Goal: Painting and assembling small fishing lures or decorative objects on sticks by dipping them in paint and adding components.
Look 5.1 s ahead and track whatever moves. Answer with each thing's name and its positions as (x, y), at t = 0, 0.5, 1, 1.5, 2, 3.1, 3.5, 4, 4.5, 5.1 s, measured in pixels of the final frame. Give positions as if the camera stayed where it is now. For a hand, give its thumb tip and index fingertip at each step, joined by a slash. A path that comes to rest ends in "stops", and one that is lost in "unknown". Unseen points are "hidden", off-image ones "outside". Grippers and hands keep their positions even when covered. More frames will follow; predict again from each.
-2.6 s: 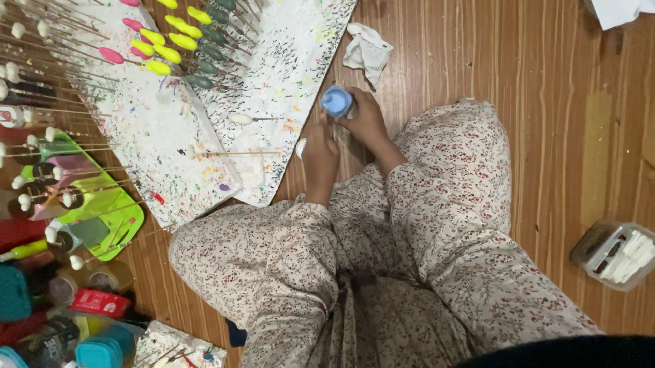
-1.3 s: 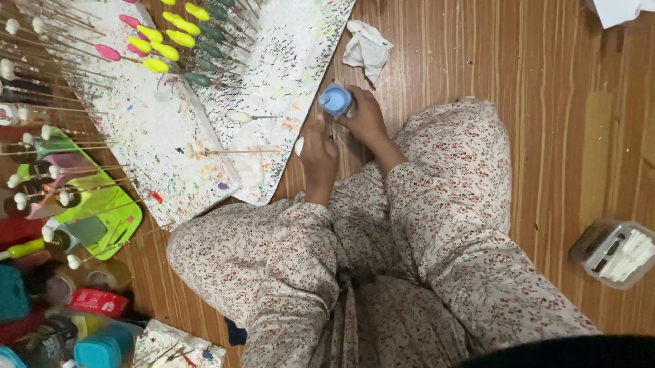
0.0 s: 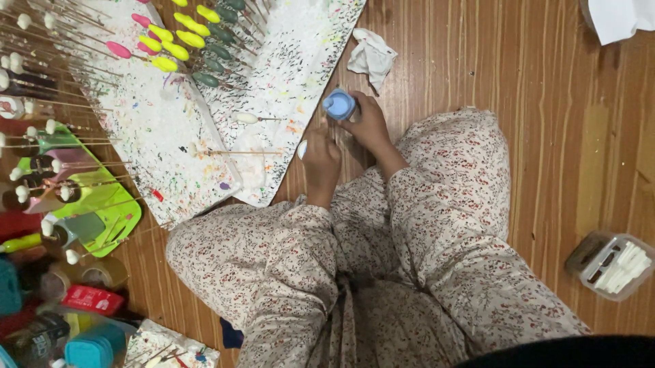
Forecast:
blue lure on a stick: (330, 117) (332, 116) (334, 116) (335, 116) (337, 115) (337, 116) (337, 117) (336, 117) (336, 116) (342, 124)
left hand: (326, 139)/(328, 125) (328, 137)/(329, 118) (332, 134)/(330, 119) (334, 138)/(331, 118) (334, 136)/(332, 116) (335, 132)/(332, 121) (338, 138)/(335, 120) (333, 137)/(333, 124) (333, 138)/(330, 123) (340, 137)/(337, 135)
right hand: (338, 126)/(350, 94) (340, 126)/(351, 95) (340, 125)/(352, 94) (341, 125)/(353, 93) (341, 125)/(354, 93) (341, 125)/(353, 93) (342, 125)/(353, 94) (342, 125)/(354, 94) (343, 125)/(355, 95) (343, 125)/(345, 116)

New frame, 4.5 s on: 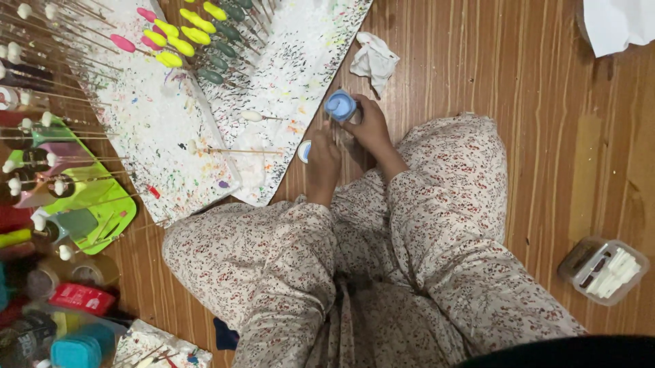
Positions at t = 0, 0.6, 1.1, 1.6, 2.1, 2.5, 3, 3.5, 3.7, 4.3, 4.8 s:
blue lure on a stick: (333, 117) (340, 125) (353, 115) (359, 136) (368, 140) (358, 146) (337, 137) (339, 138) (331, 144) stops
white lure on a stick: (265, 118) (265, 118) (265, 118) (265, 118) (265, 118) (265, 118) (265, 119) (260, 115) (239, 147) (227, 261) (220, 267)
left hand: (329, 139)/(327, 123) (338, 138)/(334, 136) (266, 138)/(268, 139) (272, 133)/(268, 126) (277, 129)/(264, 117) (278, 126)/(266, 114) (283, 126)/(277, 117) (281, 120)/(281, 115) (265, 128)/(267, 122) (280, 222)/(299, 205) (277, 228)/(298, 209)
right hand: (339, 126)/(352, 97) (340, 126)/(342, 117) (360, 114)/(356, 108) (363, 116)/(355, 105) (368, 120)/(360, 105) (363, 124)/(353, 113) (337, 140)/(334, 136) (337, 141)/(336, 137) (334, 143)/(334, 138) (334, 149)/(334, 147) (332, 149)/(332, 147)

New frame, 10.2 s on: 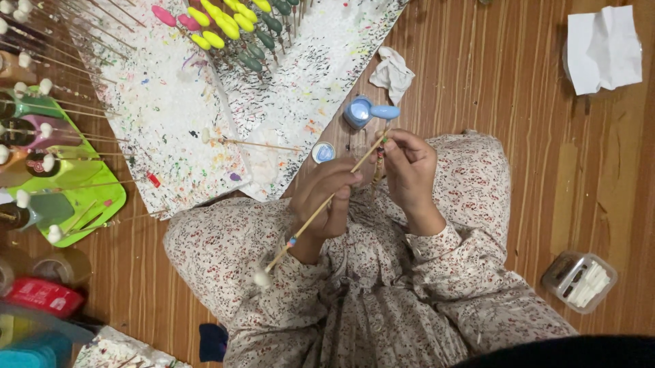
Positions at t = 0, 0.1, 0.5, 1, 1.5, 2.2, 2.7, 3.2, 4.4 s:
blue lure on a stick: (381, 145) (382, 145) (394, 159) (397, 163) (390, 163) (385, 167) (390, 153) (414, 48) outside
white lure on a stick: (321, 208) (319, 206) (305, 207) (303, 207) (301, 206) (304, 210) (301, 195) (304, 132) (309, 75)
left hand: (348, 184)/(362, 176) (340, 183)/(356, 174) (324, 186)/(338, 176) (327, 187)/(337, 172) (325, 188)/(336, 171) (332, 190)/(342, 175) (326, 167)/(334, 158) (328, 92)/(335, 96) (319, 40)/(324, 40)
right hand: (388, 142)/(385, 134) (390, 142)/(387, 135) (401, 139)/(390, 130) (399, 145)/(385, 133) (394, 145)/(380, 134) (391, 146)/(378, 140) (400, 137)/(395, 130) (417, 55)/(423, 55) (373, 3)/outside

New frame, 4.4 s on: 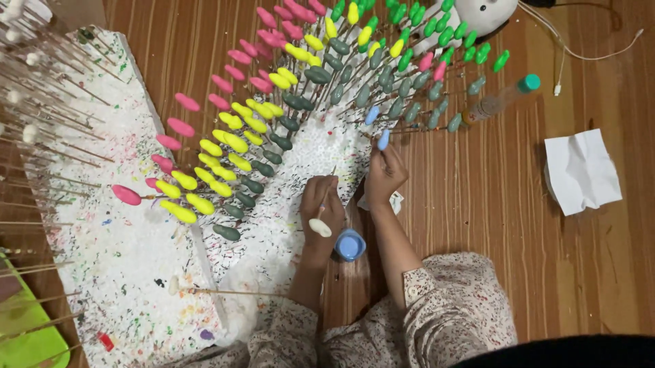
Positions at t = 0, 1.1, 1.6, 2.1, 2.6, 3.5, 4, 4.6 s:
blue lure on a stick: (380, 149) (375, 140) (403, 134) stops
white lure on a stick: (324, 209) (328, 209) (327, 219) (335, 288) (331, 295) (331, 276) (334, 269) (318, 282)
left hand: (335, 180)/(338, 180) (337, 184)/(341, 184) (340, 190)/(343, 190) (323, 258)/(325, 247) (294, 256)/(295, 251) (285, 262)/(289, 257) stops
right hand: (373, 145)/(376, 140) (371, 140)/(370, 136) (372, 172)/(377, 158) (334, 258)/(330, 240) (331, 249)/(329, 245) (325, 245)/(331, 229) (340, 235)/(339, 233) (317, 239)/(315, 237)

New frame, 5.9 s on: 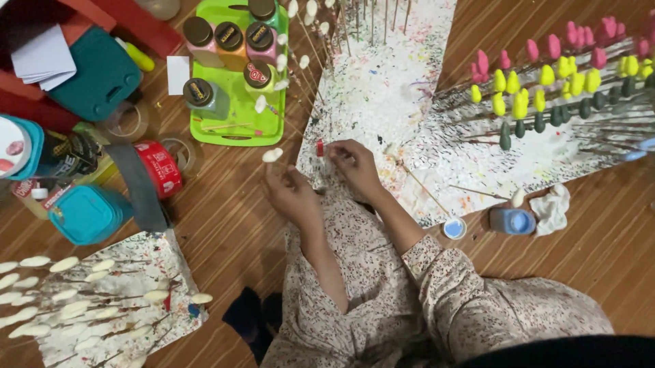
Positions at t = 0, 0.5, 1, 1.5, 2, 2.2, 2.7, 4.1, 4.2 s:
bunch of white lures on sticks: (278, 166) (279, 167) (283, 165) (305, 129) (327, 107) (307, 103) (309, 108) (310, 123) (312, 123)
left hand: (292, 165)/(275, 161) (295, 167)/(293, 163) (299, 163)/(296, 157) (309, 131)/(316, 123) (341, 95)/(335, 92) (335, 93)/(322, 91) (324, 99)/(321, 95) (321, 109)/(315, 106) (317, 115)/(313, 109)
right hand: (329, 155)/(329, 146) (311, 126)/(315, 111) (312, 120)/(310, 114) (327, 130)/(326, 129) (340, 109)/(337, 100) (329, 82)/(330, 66) (329, 74)/(324, 73) (319, 93)/(322, 78) (318, 88)/(320, 82)

